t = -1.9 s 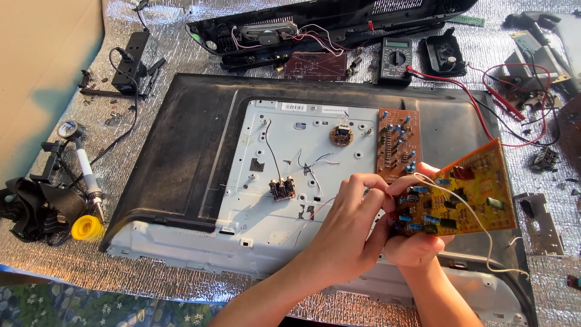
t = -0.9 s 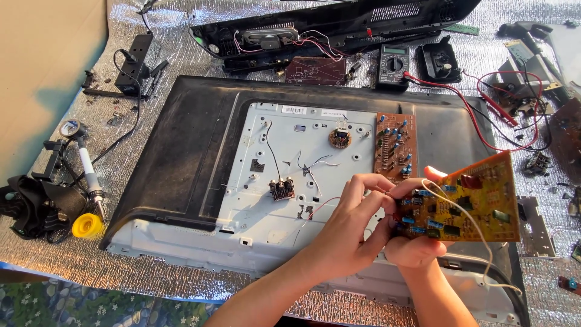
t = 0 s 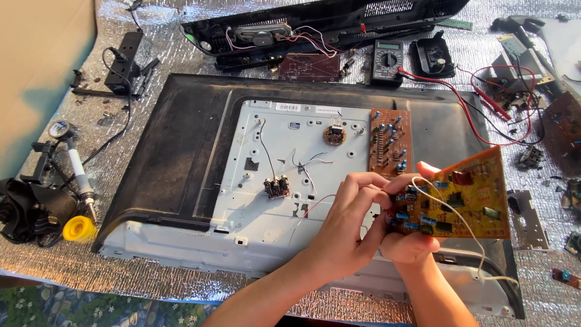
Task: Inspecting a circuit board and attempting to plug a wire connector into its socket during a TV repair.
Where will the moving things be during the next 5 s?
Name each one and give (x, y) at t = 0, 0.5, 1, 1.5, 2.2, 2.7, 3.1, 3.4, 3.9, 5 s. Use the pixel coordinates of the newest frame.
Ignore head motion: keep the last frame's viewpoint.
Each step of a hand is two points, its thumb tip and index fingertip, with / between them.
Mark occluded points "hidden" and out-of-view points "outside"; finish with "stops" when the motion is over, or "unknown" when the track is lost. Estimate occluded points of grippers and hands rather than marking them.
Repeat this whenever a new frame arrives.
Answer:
long yellow circuit board with white wire: (450, 200) (438, 201) (442, 197) (449, 194) (441, 193) (450, 196) (442, 195) (452, 196) (458, 195) (431, 194)
left hand: (381, 215)/(388, 205) (387, 214)/(399, 191) (390, 214)/(399, 200) (389, 219)/(397, 208) (380, 220)/(386, 212) (384, 222)/(391, 211) (385, 221)/(391, 213) (387, 220)/(390, 212) (393, 220)/(402, 206) (387, 212)/(404, 180)
right hand: (431, 245)/(422, 172) (422, 244)/(410, 179) (436, 243)/(422, 168) (445, 240)/(417, 171) (436, 241)/(405, 170) (440, 244)/(413, 170) (435, 245)/(413, 172) (440, 244)/(416, 172) (441, 242)/(423, 167) (421, 241)/(406, 163)

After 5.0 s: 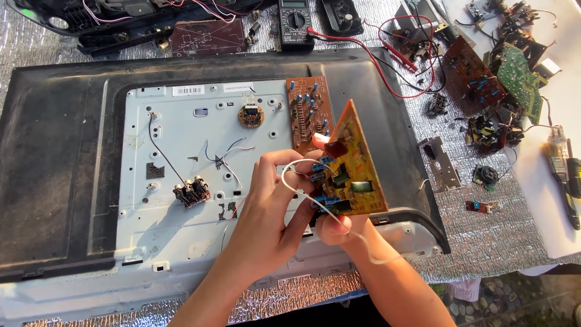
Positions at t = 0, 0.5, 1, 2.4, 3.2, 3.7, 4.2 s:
long yellow circuit board with white wire: (349, 171) (355, 166) (371, 159) (362, 149) (344, 157) (351, 166) (356, 165)
left hand: (310, 198)/(320, 160) (312, 195)/(320, 161) (318, 197)/(320, 189) (311, 195)/(315, 187) (302, 196)/(303, 195) (303, 198)/(301, 197) (308, 201)/(305, 199)
right hand: (345, 228)/(320, 140) (347, 223)/(327, 138) (362, 217)/(338, 134) (353, 205)/(329, 138) (337, 217)/(320, 140) (341, 222)/(317, 142) (344, 224)/(318, 143)

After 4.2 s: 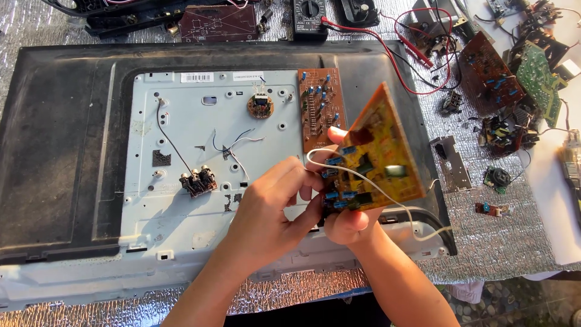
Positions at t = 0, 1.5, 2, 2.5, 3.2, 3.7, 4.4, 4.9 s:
left hand: (319, 197)/(316, 195) (314, 197)/(314, 186) (312, 196)/(313, 188) (314, 194)/(318, 178) (315, 198)/(314, 186) (317, 188)/(318, 184) (312, 193)/(311, 191) (314, 196)/(314, 189)
right hand: (359, 223)/(332, 138) (353, 218)/(341, 135) (356, 220)/(335, 133) (345, 222)/(337, 136) (354, 219)/(341, 134) (356, 219)/(349, 130) (346, 223)/(334, 137) (355, 221)/(342, 135)

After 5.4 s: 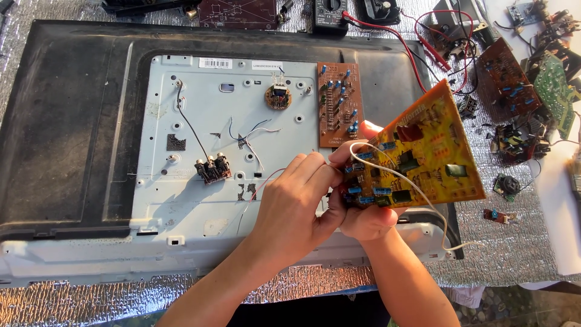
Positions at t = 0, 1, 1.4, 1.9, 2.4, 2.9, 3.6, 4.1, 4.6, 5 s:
long yellow circuit board with white wire: (416, 158) (411, 154) (404, 159) (405, 159) (413, 155) (418, 149) (425, 148) (429, 144) (419, 146) (419, 146)
right hand: (388, 218)/(370, 133) (386, 215)/(377, 128) (380, 218)/(372, 130) (383, 222)/(374, 130) (394, 216)/(367, 125) (399, 212)/(368, 122) (407, 211)/(375, 121) (408, 207)/(379, 122) stops

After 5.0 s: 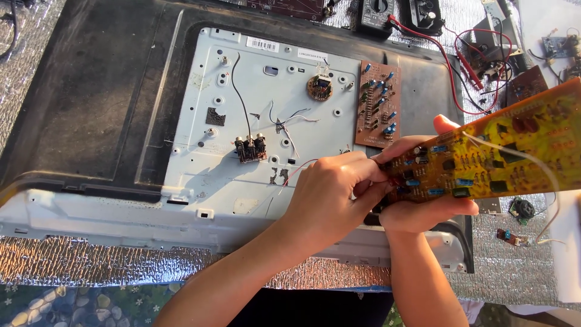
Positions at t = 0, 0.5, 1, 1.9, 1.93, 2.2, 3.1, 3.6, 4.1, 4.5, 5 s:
long yellow circuit board with white wire: (490, 152) (486, 152) (491, 151) (490, 148) (490, 148) (493, 153) (483, 171) (483, 166) (488, 183) (493, 194) (492, 198)
left hand: (380, 183)/(379, 185) (376, 189)/(372, 186) (381, 184)/(379, 189) (383, 184)/(383, 186) (383, 184)/(383, 186) (393, 181)/(392, 185) (386, 193)/(376, 184) (381, 192)/(384, 190) (389, 190)/(391, 192) (385, 191)/(379, 187) (387, 198)/(377, 184)
right hand: (474, 207)/(438, 124) (463, 206)/(432, 127) (480, 206)/(445, 122) (496, 194)/(452, 114) (496, 195)/(452, 113) (495, 202)/(458, 120) (483, 217)/(462, 129) (492, 213)/(470, 124) (482, 230)/(469, 135) (466, 239)/(449, 149) (466, 247)/(443, 151)

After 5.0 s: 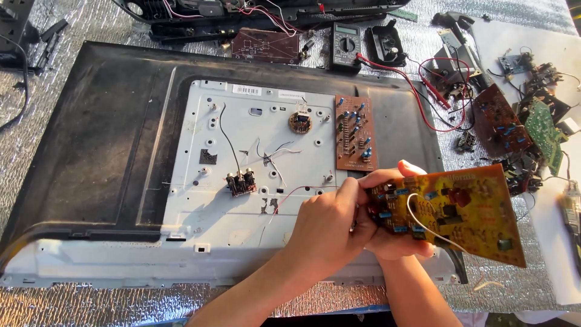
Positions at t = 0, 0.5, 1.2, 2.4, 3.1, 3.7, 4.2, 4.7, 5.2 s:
long yellow circuit board with white wire: (445, 209) (467, 197) (454, 191) (445, 205) (442, 192) (441, 200) (437, 200) (439, 202) (445, 203)
left hand: (364, 217)/(354, 205) (376, 210)/(368, 214) (366, 213)/(360, 204) (367, 208)/(365, 204) (364, 207)/(365, 204) (367, 203)/(370, 207) (366, 211)/(365, 204) (366, 206)/(366, 206) (366, 207)/(360, 201)
right hand: (427, 254)/(403, 171) (447, 242)/(417, 162) (441, 231)/(413, 157) (437, 246)/(424, 163) (447, 232)/(430, 154) (450, 247)/(437, 159) (450, 243)/(438, 159) (450, 249)/(440, 162) (457, 246)/(440, 161)

